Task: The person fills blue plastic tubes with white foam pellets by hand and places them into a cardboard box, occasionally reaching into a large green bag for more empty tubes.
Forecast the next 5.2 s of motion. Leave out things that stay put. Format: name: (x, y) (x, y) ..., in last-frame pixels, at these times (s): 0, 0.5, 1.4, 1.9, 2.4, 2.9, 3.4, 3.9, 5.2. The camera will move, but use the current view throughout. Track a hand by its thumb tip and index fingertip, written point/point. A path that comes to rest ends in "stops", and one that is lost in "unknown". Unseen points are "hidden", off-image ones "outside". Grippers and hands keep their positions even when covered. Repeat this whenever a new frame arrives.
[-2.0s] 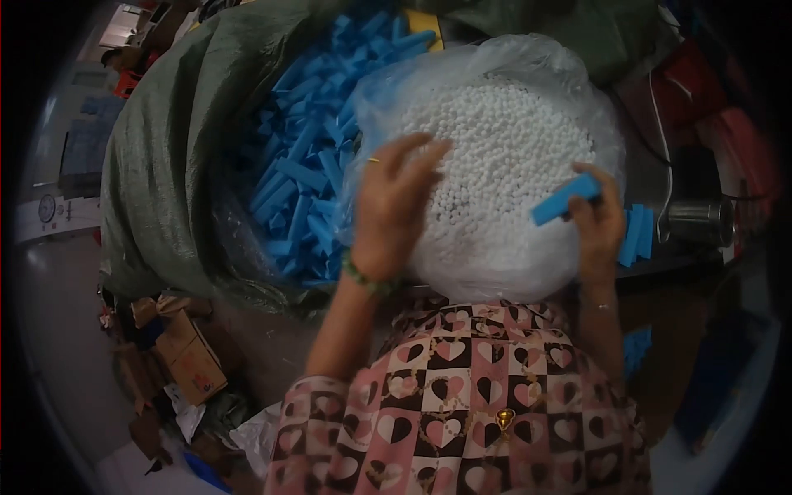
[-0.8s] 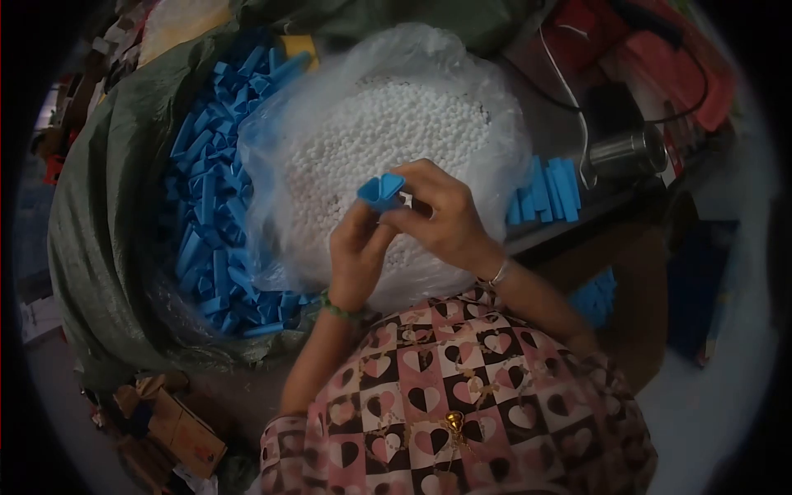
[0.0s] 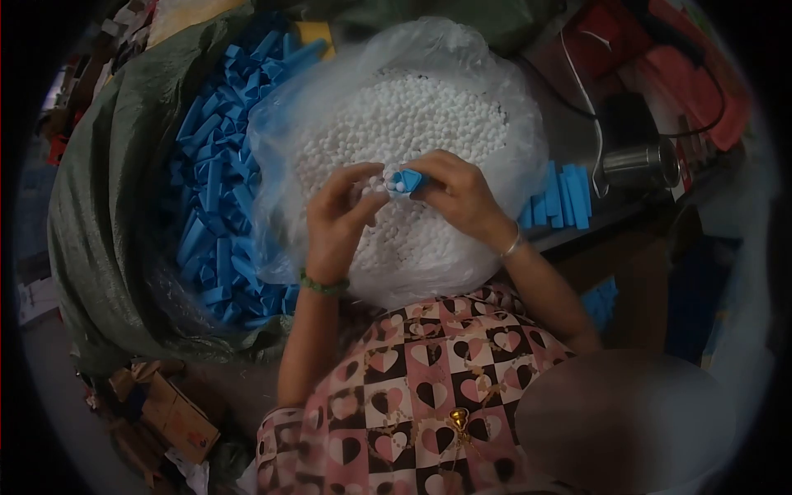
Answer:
blue triangular plastic tube: (405, 183) (412, 197) (415, 207) (410, 213) (404, 201) (420, 195) (568, 174) (565, 194) (565, 194)
blue triangular plastic tube: hidden hidden hidden hidden hidden hidden hidden (386, 195) (413, 191)
left hand: (385, 200)/(380, 174) (396, 211)/(394, 182) (388, 219)/(401, 177) (396, 228)/(406, 195) (402, 214)/(402, 180) (411, 214)/(412, 173) (196, 241)/(185, 222) (397, 226)/(395, 177) (390, 212)/(386, 188)
right hand: (416, 191)/(412, 170) (419, 206)/(411, 179) (415, 220)/(407, 192) (431, 203)/(404, 203) (409, 189)/(388, 195) (432, 183)/(410, 171) (564, 168)/(568, 152) (400, 223)/(392, 191) (416, 205)/(410, 178)

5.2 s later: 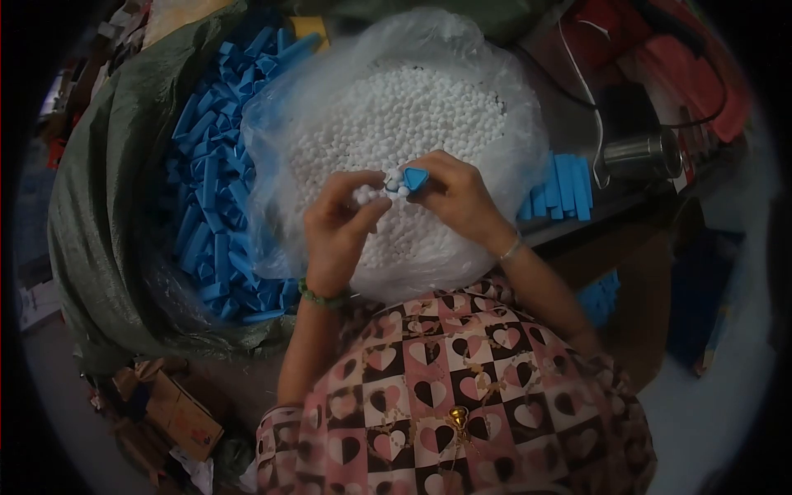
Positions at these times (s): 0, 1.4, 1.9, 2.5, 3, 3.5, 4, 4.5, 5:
blue triangular plastic tube: (407, 182) (411, 195) (410, 206) (408, 189) (563, 157) hidden hidden hidden hidden
blue triangular plastic tube: hidden hidden hidden hidden hidden (353, 164) (412, 148) (400, 173) (412, 178)
left hand: (384, 204)/(379, 179) (392, 209)/(388, 177) (404, 222)/(410, 186) (407, 205)/(407, 165) (205, 203)/(193, 190) (333, 208)/(339, 173) (381, 180)/(367, 145) (375, 193)/(371, 159) (373, 198)/(375, 167)
right hand: (411, 196)/(405, 169) (407, 215)/(401, 188) (437, 184)/(401, 195) (413, 183)/(394, 176) (553, 156)/(564, 149) (445, 184)/(439, 155) (439, 152)/(430, 149) (408, 187)/(398, 164) (409, 199)/(407, 169)

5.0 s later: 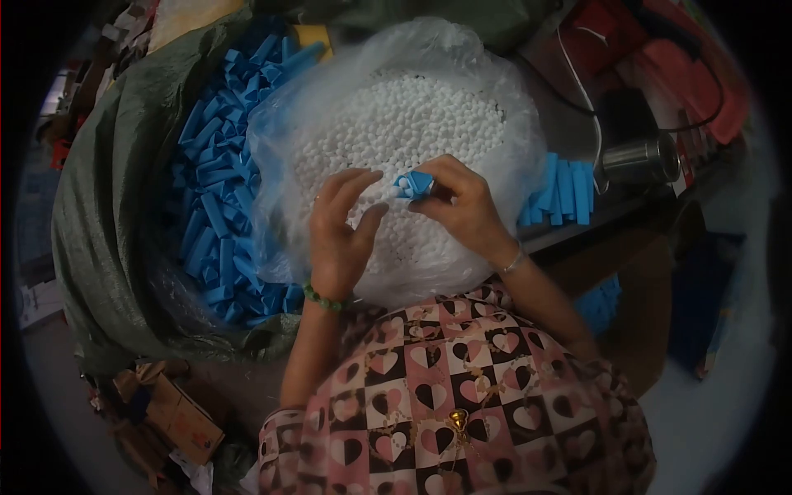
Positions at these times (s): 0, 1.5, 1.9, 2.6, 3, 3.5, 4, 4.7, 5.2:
blue triangular plastic tube: (413, 186) (412, 209) (404, 210) (560, 186) hidden hidden hidden hidden hidden
blue triangular plastic tube: hidden hidden hidden hidden hidden (404, 251) (403, 196) (409, 195) (409, 205)
left hand: (376, 205)/(378, 174) (410, 221)/(416, 190) (400, 220)/(399, 189) (218, 206)/(219, 194) (204, 202)/(208, 191) (386, 220)/(385, 192) (386, 223)/(374, 196) (384, 215)/(387, 186) (400, 225)/(406, 188)
right hand: (411, 206)/(409, 177) (421, 199)/(401, 197) (409, 192)/(390, 196) (558, 166)/(572, 151) (543, 162)/(543, 145) (418, 264)/(386, 249) (417, 200)/(416, 191) (412, 211)/(406, 185) (426, 199)/(402, 192)

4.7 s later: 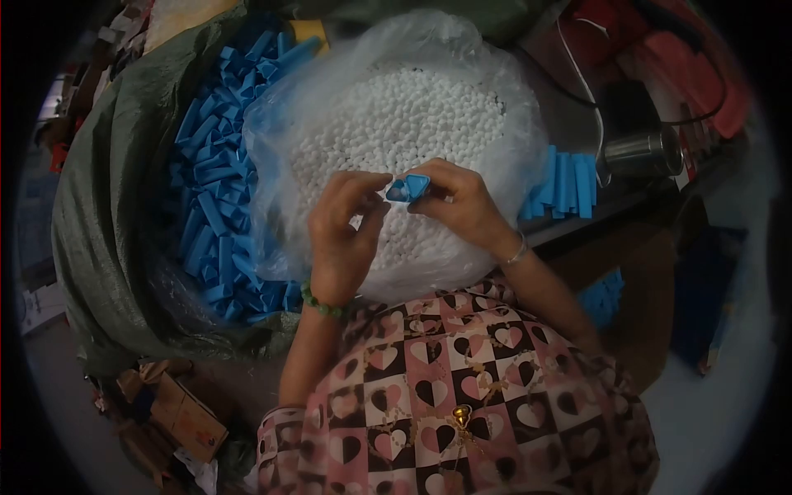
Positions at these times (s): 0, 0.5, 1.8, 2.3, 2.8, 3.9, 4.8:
blue triangular plastic tube: (407, 189) (407, 200) (572, 167) (576, 178) stops
blue triangular plastic tube: hidden hidden hidden (411, 239) (403, 194) (408, 193) (402, 202)
left hand: (382, 210)/(384, 181) (398, 221)/(403, 183) (200, 194)/(194, 196) (380, 224)/(392, 214) (381, 218)/(369, 193) (400, 217)/(399, 176) (398, 213)/(403, 180)
right hand: (411, 206)/(404, 180) (424, 194)/(400, 187) (571, 156)/(587, 148) (435, 232)/(410, 207) (417, 195)/(417, 190) (412, 211)/(404, 179) (407, 193)/(392, 183)

